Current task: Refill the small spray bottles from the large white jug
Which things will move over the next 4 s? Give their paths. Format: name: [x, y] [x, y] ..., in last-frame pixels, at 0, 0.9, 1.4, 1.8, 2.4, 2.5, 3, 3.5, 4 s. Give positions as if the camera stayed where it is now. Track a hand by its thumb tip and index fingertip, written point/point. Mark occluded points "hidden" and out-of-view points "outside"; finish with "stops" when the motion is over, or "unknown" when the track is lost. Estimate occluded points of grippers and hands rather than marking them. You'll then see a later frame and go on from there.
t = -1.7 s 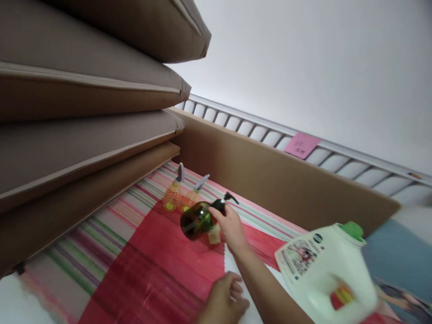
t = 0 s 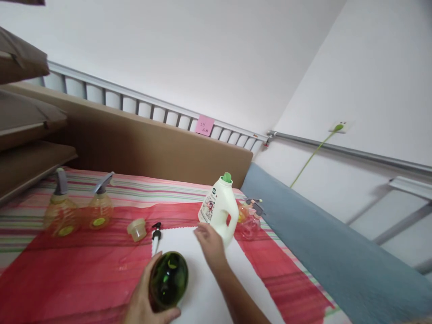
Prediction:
large white jug with green spout: [219, 212] [234, 225] [264, 298] [260, 297] [258, 294] [258, 294] [258, 295] [259, 292] [258, 289]
left hand: [171, 302]/[158, 255] [178, 302]/[165, 256] [177, 305]/[165, 257] [177, 308]/[167, 258] [177, 309]/[169, 259] stops
right hand: [196, 228]/[198, 223] [243, 216]/[248, 221] [269, 281]/[268, 274] [259, 283]/[260, 273] [258, 277]/[262, 267] [257, 277]/[263, 267] [257, 276]/[263, 266] [258, 276]/[267, 264] [258, 274]/[267, 261]

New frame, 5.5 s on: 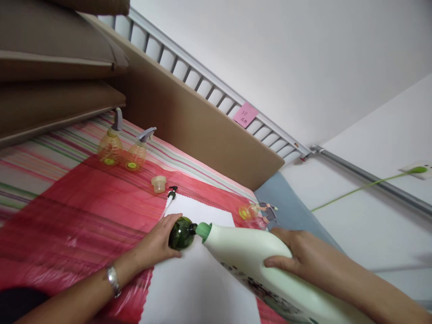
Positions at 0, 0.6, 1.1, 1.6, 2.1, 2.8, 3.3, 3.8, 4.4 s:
dark green round bottle: [182, 233] [181, 233] [182, 233] [182, 233] [181, 233] [181, 227] [151, 188] [148, 183] [148, 184]
large white jug with green spout: [261, 267] [261, 267] [261, 267] [261, 267] [261, 267] [254, 273] [231, 200] [219, 190] [219, 190]
left hand: [179, 252]/[184, 216] [179, 253]/[184, 216] [178, 253]/[184, 215] [179, 252]/[184, 215] [178, 253]/[184, 215] [180, 246]/[179, 208] [157, 198]/[147, 175] [155, 191]/[142, 170] [155, 193]/[141, 171]
right hand: [265, 256]/[272, 252] [265, 256]/[272, 251] [265, 255]/[272, 250] [264, 255]/[272, 250] [264, 255]/[272, 249] [263, 261]/[263, 258] [243, 203]/[242, 211] [224, 197]/[225, 200] [176, 190]/[177, 195]

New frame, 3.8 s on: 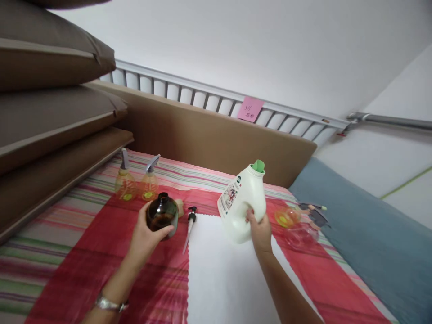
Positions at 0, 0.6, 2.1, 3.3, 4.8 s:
dark green round bottle: [162, 215] [162, 217] [211, 268] stops
black pump head with tube: [192, 217] [192, 217] [234, 246] [226, 253] [226, 255]
left hand: [171, 223]/[154, 202] [170, 226]/[153, 204] [213, 293]/[204, 244] [215, 297]/[206, 245] [215, 297]/[205, 244]
right hand: [249, 210]/[252, 213] [195, 212]/[197, 217] [231, 253]/[231, 237] [220, 262]/[221, 245] [217, 260]/[220, 244]

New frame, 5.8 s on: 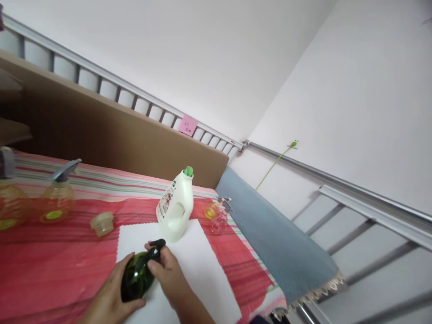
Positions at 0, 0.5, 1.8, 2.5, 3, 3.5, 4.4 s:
dark green round bottle: [138, 276] [135, 278] [137, 276] [151, 273] [232, 237] [228, 240] [227, 237]
black pump head with tube: [155, 250] [156, 250] [155, 252] [172, 249] [244, 225] [238, 227] hidden
left hand: [139, 292]/[132, 254] [139, 292]/[131, 254] [141, 290]/[132, 254] [142, 297]/[136, 254] [134, 286]/[131, 254] [134, 287]/[132, 254] [113, 261]/[115, 238]
right hand: [147, 265]/[148, 246] [140, 264]/[152, 250] [147, 264]/[148, 247] [165, 257]/[168, 243] [239, 220]/[240, 220] [234, 224]/[235, 225] [120, 253]/[114, 244]

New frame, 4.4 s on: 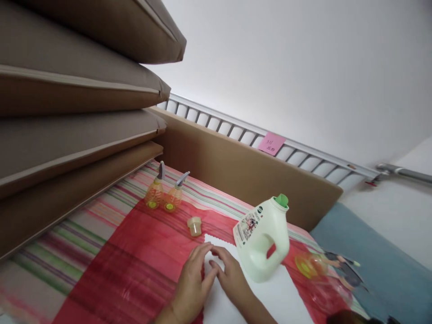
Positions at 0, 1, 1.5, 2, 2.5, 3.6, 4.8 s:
yellow spray bottle: [171, 200] [175, 199] [200, 252] outside outside outside outside
grey spray trigger head: [182, 179] [190, 179] [256, 286] outside outside outside outside
left hand: [213, 267]/[215, 245] [190, 235]/[182, 216] unknown
right hand: [214, 261]/[209, 250] [179, 183]/[185, 184] [235, 293]/[240, 284] outside outside outside outside

